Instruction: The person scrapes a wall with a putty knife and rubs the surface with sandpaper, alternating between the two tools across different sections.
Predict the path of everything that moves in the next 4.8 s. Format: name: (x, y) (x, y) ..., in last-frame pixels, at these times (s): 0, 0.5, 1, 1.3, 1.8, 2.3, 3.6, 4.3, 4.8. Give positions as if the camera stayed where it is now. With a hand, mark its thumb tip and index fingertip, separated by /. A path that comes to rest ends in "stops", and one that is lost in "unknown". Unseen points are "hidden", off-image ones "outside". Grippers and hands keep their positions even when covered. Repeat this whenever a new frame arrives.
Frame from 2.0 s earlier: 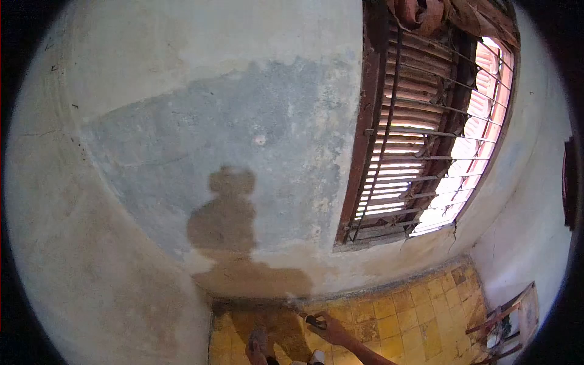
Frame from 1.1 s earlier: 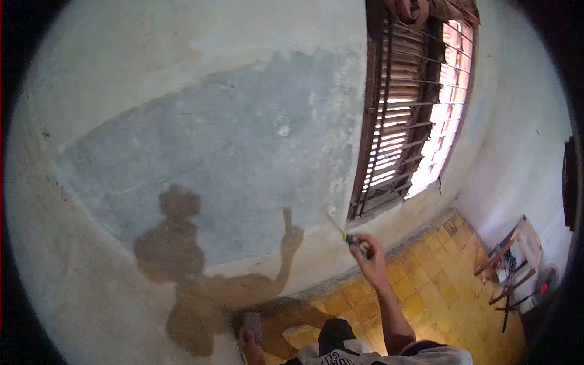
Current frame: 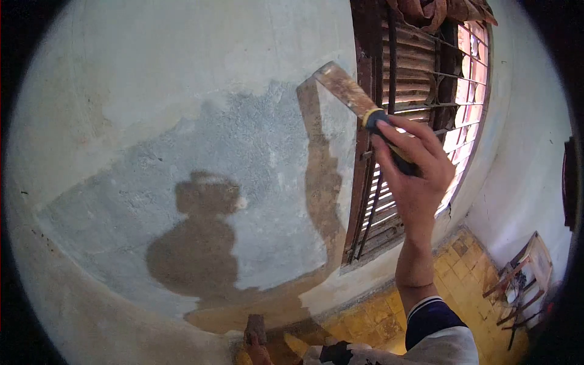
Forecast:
putty knife with black and yellow handle: (369, 115) (358, 106) (353, 232) (319, 303) (306, 308) (330, 304) (346, 296) (248, 185) (214, 157)
folded sheet of sandpaper: (255, 328) (258, 328) (257, 336) (241, 345) (215, 335) (249, 316) (202, 140) (108, 147) (110, 146)
left hand: (243, 333)/(242, 323) (242, 325)/(240, 315) (242, 338)/(237, 329) (227, 348)/(220, 341) (217, 340)/(211, 329) (252, 326)/(243, 313) (211, 186)/(224, 155) (116, 171)/(113, 142) (116, 165)/(116, 140)
right hand: (372, 136)/(376, 118) (372, 126)/(374, 107) (363, 246)/(366, 236) (325, 318)/(329, 308) (312, 322)/(317, 316) (337, 316)/(343, 309) (356, 306)/(354, 302) (256, 212)/(258, 189) (224, 177)/(226, 156)

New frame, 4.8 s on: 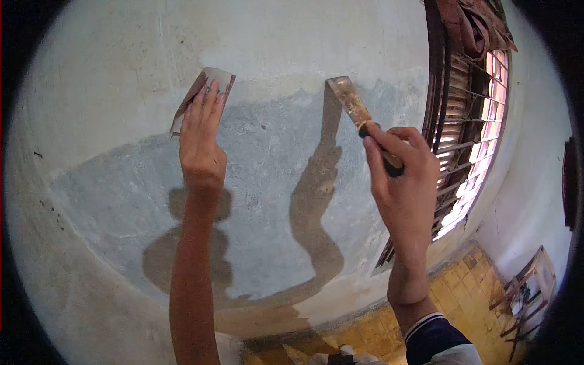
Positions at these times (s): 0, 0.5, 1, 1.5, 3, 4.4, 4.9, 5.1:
putty knife with black and yellow handle: (364, 126) (365, 125) (363, 125) (363, 120) (370, 129) (374, 117) (390, 117) (393, 119)
right hand: (374, 145)/(376, 127) (368, 151)/(372, 128) (367, 146)/(368, 126) (365, 144)/(366, 122) (368, 152)/(370, 124) (374, 142)/(376, 114) (399, 139)/(398, 117) (397, 141)/(396, 118)

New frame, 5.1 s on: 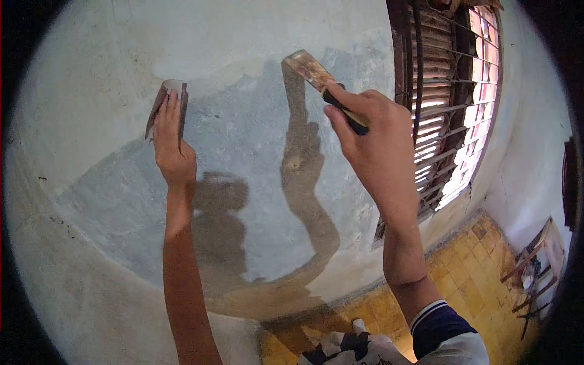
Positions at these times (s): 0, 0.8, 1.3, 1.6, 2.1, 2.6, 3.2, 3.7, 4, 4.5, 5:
putty knife with black and yellow handle: (328, 89) (323, 80) (338, 85) (335, 81) (347, 85) (331, 81) (345, 90) (324, 85) (333, 95) (309, 79) (324, 91)
right hand: (335, 111)/(332, 87) (328, 103)/(325, 80) (339, 102)/(339, 80) (344, 104)/(343, 80) (347, 105)/(345, 80) (340, 104)/(337, 76) (343, 110)/(342, 82) (324, 105)/(325, 83) (334, 107)/(333, 88) (315, 99)/(316, 77) (324, 105)/(323, 87)

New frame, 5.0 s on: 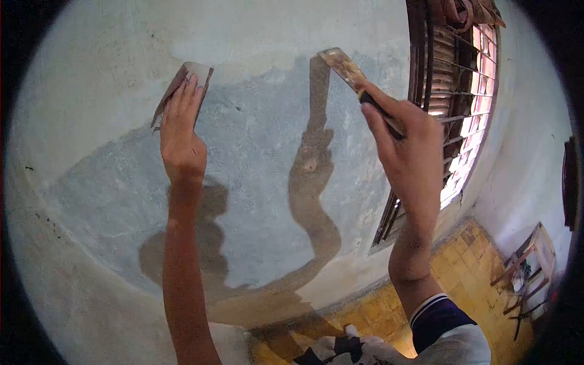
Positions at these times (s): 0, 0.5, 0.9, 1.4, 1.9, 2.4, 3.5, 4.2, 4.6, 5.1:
putty knife with black and yellow handle: (364, 92) (358, 86) (356, 77) (369, 88) (354, 78) (372, 94) (415, 222) (350, 106) (338, 97) (335, 93)
folded sheet of sandpaper: (184, 93) (185, 93) (185, 94) (184, 93) (186, 94) (186, 94) (248, 310) (260, 338) stops
left hand: (181, 120)/(197, 86) (183, 119)/(199, 86) (182, 120)/(197, 86) (182, 120)/(197, 87) (183, 122)/(199, 88) (183, 123)/(200, 90) (251, 312)/(235, 306) (253, 324)/(239, 318) (255, 330)/(243, 324) (255, 333)/(244, 325)
right hand: (364, 106)/(362, 88) (361, 103)/(361, 85) (363, 95)/(363, 76) (365, 100)/(365, 77) (357, 95)/(360, 75) (376, 116)/(377, 85) (389, 235)/(403, 218) (335, 178)/(341, 129) (328, 189)/(331, 135) (321, 189)/(323, 139)

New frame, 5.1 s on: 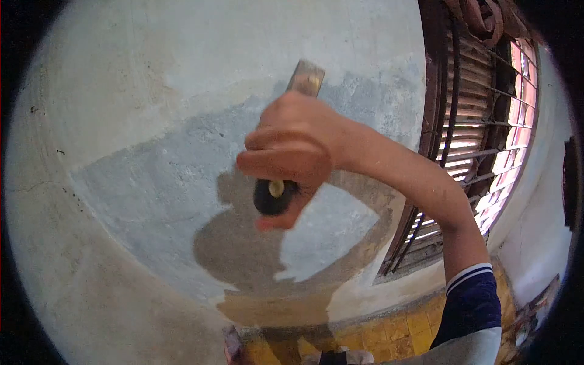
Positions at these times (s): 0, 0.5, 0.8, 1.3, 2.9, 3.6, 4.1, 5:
putty knife with black and yellow handle: (294, 128) (295, 140) (297, 132) (291, 161) (316, 305) outside (357, 351) (357, 323)
folded sheet of sandpaper: (233, 340) (233, 338) (236, 339) (234, 338) (215, 345) (169, 224) (247, 56) (227, 64)
left hand: (231, 331)/(225, 322) (232, 337)/(228, 328) (233, 338)/(229, 329) (232, 339)/(230, 330) (217, 346)/(220, 338) (180, 256)/(173, 223) (242, 91)/(255, 50) (255, 107)/(263, 70)
right hand: (265, 228)/(269, 179) (269, 226)/(275, 178) (271, 220)/(273, 175) (265, 232)/(272, 183) (304, 351)/(297, 310) outside (342, 354)/(350, 353) (344, 329)/(353, 326)

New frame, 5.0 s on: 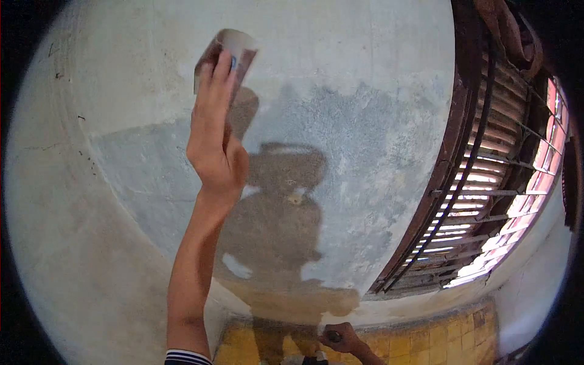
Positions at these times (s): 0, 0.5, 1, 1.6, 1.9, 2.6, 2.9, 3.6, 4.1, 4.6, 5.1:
putty knife with black and yellow handle: (330, 336) (334, 334) (332, 274) (316, 128) (314, 129) (291, 160) (280, 157) (333, 148) (294, 149) (290, 147) (304, 159)
folded sheet of sandpaper: (224, 64) (160, 118) (226, 304) (230, 321) (232, 321) (227, 325) (219, 327) (204, 329) (204, 322) (219, 326) (211, 323)
left hand: (252, 109)/(259, 73) (173, 140)/(164, 111) (221, 321)/(221, 314) (218, 326)/(223, 319) (222, 326)/(225, 319) (224, 331)/(221, 324) (222, 331)/(218, 323) (196, 328)/(194, 318) (198, 317)/(196, 306) (206, 317)/(204, 309) (196, 315)/(198, 314)
right hand: (317, 339)/(326, 338) (322, 338)/(328, 335) (324, 340)/(325, 318) (294, 239)/(311, 197) (293, 250)/(309, 203) (275, 254)/(295, 212) (265, 241)/(281, 203) (292, 220)/(322, 191) (262, 227)/(286, 200) (258, 221)/(282, 195) (273, 229)/(294, 206)

